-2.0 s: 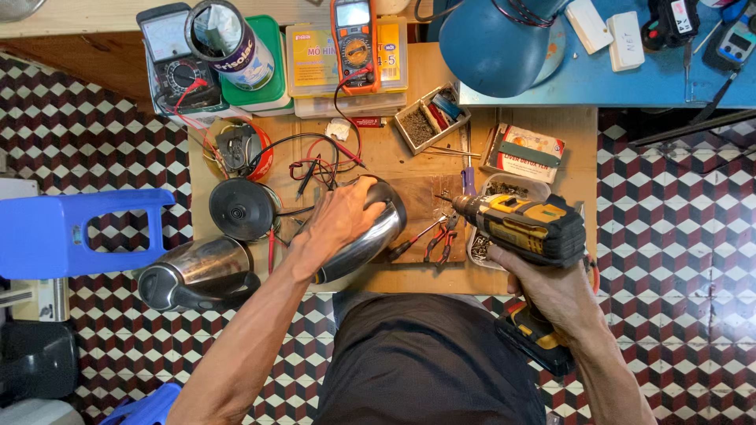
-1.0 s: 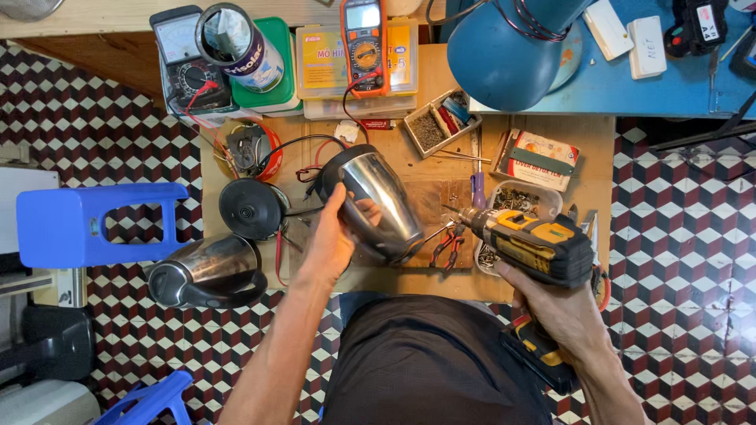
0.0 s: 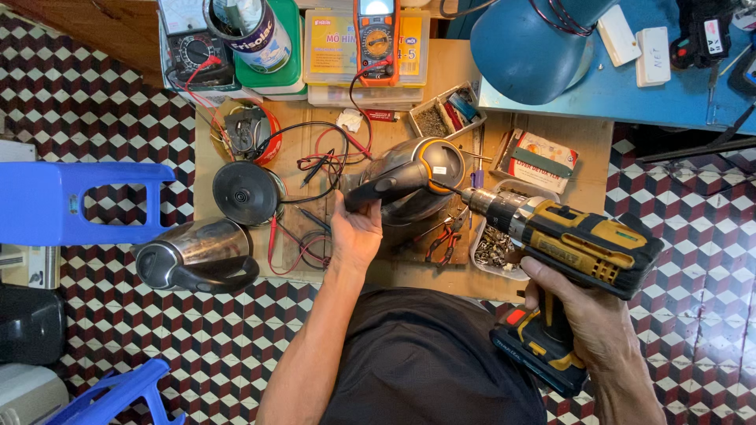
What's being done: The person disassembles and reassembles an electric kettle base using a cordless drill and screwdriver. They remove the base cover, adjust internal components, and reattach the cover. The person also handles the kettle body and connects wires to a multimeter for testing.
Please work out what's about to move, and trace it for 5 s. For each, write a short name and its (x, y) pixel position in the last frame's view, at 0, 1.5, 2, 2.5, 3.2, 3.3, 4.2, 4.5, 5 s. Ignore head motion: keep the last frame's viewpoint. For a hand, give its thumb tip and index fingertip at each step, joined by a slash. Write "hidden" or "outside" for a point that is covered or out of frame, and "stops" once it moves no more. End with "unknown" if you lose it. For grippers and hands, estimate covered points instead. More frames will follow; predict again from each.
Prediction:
steel kettle body with black handle: (408, 179) (382, 200) (381, 197) (383, 189) (364, 193) (366, 195) (369, 192) (359, 183) (359, 183)
yellow and black cordless drill: (573, 246) (502, 227) (509, 224) stops
black kettle lid with handle cover: (441, 165) (393, 197) (395, 193) (387, 191) (368, 189) (369, 193) (375, 189) (378, 190) (413, 217)
red and black screwdriver: (426, 229) (426, 229) (426, 229) (426, 229) (426, 229) (426, 229) (418, 254) (427, 224) (391, 199)
left hand: (335, 193)/(356, 189) (365, 235)/(349, 211) (392, 241)/(368, 226) (411, 238)/(380, 232) (403, 218)/(405, 221) (405, 216)/(409, 220) (378, 222)/(369, 157) (378, 218)/(367, 165) (381, 273)/(380, 256)
right hand: (529, 267)/(528, 264) (511, 254)/(521, 212) (392, 219)/(403, 186) (400, 221)/(394, 203) (453, 170)/(444, 170) (443, 208)/(435, 213) (438, 246)/(439, 250) (440, 237)/(432, 238) (419, 214)/(420, 221)

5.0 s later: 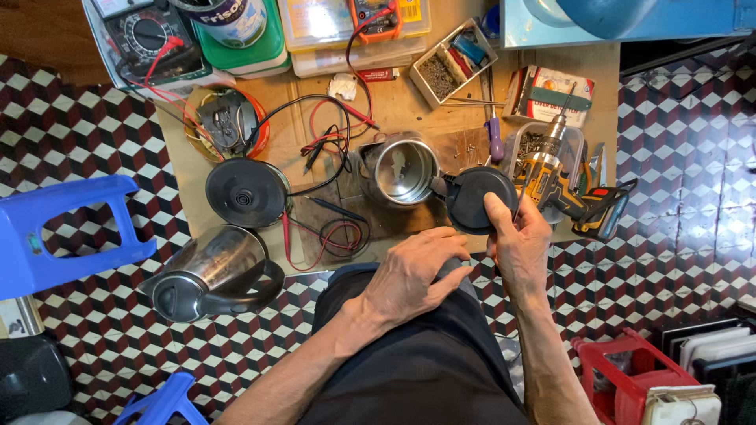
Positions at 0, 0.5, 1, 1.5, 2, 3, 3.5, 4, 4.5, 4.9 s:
steel kettle body with black handle: (402, 170) (407, 169) (401, 169) (395, 178) (394, 181) (381, 166) stops
black kettle lid with handle cover: (481, 199) (484, 208) (479, 239) (472, 251) (461, 248) (575, 210) (546, 192) (356, 30) outside outside
red and black screwdriver: (517, 210) (512, 201) (510, 228) hidden hidden (657, 212) (632, 229) (404, 27) (509, 132) (522, 141)
left hand: (464, 273)/(459, 255) (422, 210)/(407, 127) (417, 222)/(410, 152) (417, 228)/(405, 163) (419, 232)/(409, 167) (449, 229)/(430, 172) (486, 145)/(493, 129) outside outside (405, 77)/(393, 41)
right hand: (492, 197)/(487, 202) (490, 208)/(494, 201) (483, 240)/(505, 221) (470, 252)/(498, 230) (455, 242)/(482, 221) (603, 214)/(607, 207) (577, 202)/(575, 190) (386, 62)/(390, 63) (490, 160)/(486, 154) (489, 164)/(494, 146)

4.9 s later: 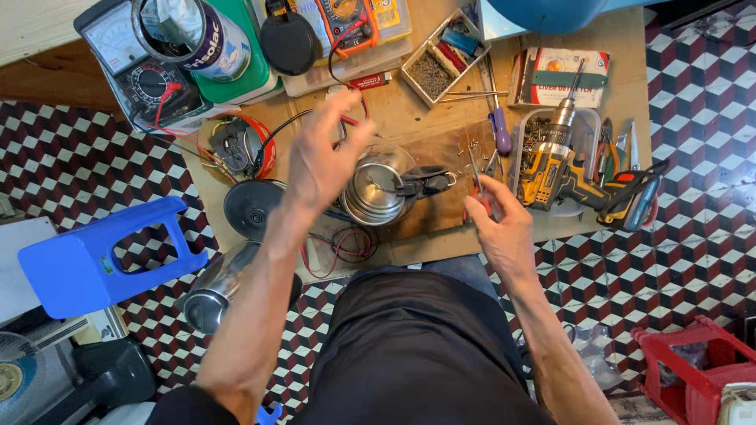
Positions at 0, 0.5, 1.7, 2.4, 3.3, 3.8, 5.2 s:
steel kettle body with black handle: (378, 189) (381, 193) (372, 206) (380, 217) (382, 202) stops
red and black screwdriver: (481, 189) (455, 206) (495, 221) (475, 184) (459, 203) (454, 200) (440, 196)
small black plastic switch piece: (432, 177) (438, 190) (486, 183) (454, 182) hidden hidden hidden
left hand: (366, 130)/(351, 96) (410, 241)/(384, 181) (388, 244)/(381, 189) (443, 257)/(428, 241) (415, 229)/(429, 222) (415, 229)/(417, 209) (387, 216)/(399, 201)
right hand: (468, 200)/(475, 178) (433, 218)/(446, 197) (504, 197)/(483, 210) (461, 191)/(469, 187) (457, 219)/(445, 212) (442, 219)/(435, 209) (440, 213)/(433, 216)

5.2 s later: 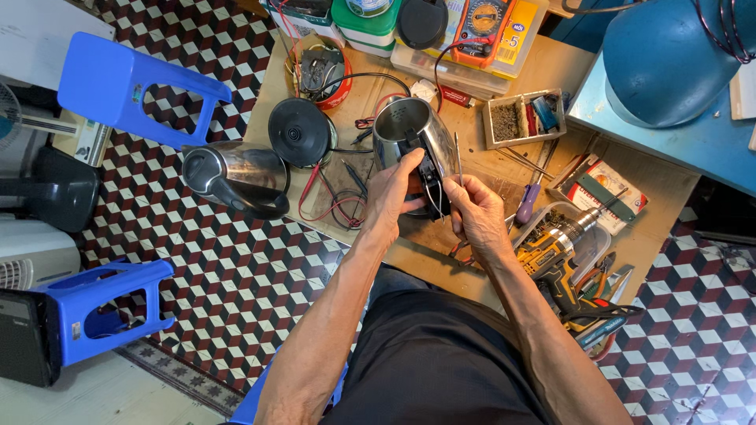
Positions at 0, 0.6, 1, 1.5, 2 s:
steel kettle body with black handle: (413, 144) (414, 145) (415, 146) (418, 167) (412, 165)
red and black screwdriver: (459, 171) (462, 172) (461, 173) (466, 210) (479, 238)
left hand: (414, 154)/(426, 160) (420, 169)/(430, 176) (422, 171)/(432, 173) (430, 199)/(438, 204) (435, 219)/(433, 210)
right hand: (451, 182)/(442, 187) (453, 183)/(445, 188) (454, 185)/(446, 189) (458, 218)/(452, 223) (472, 247)/(468, 241)

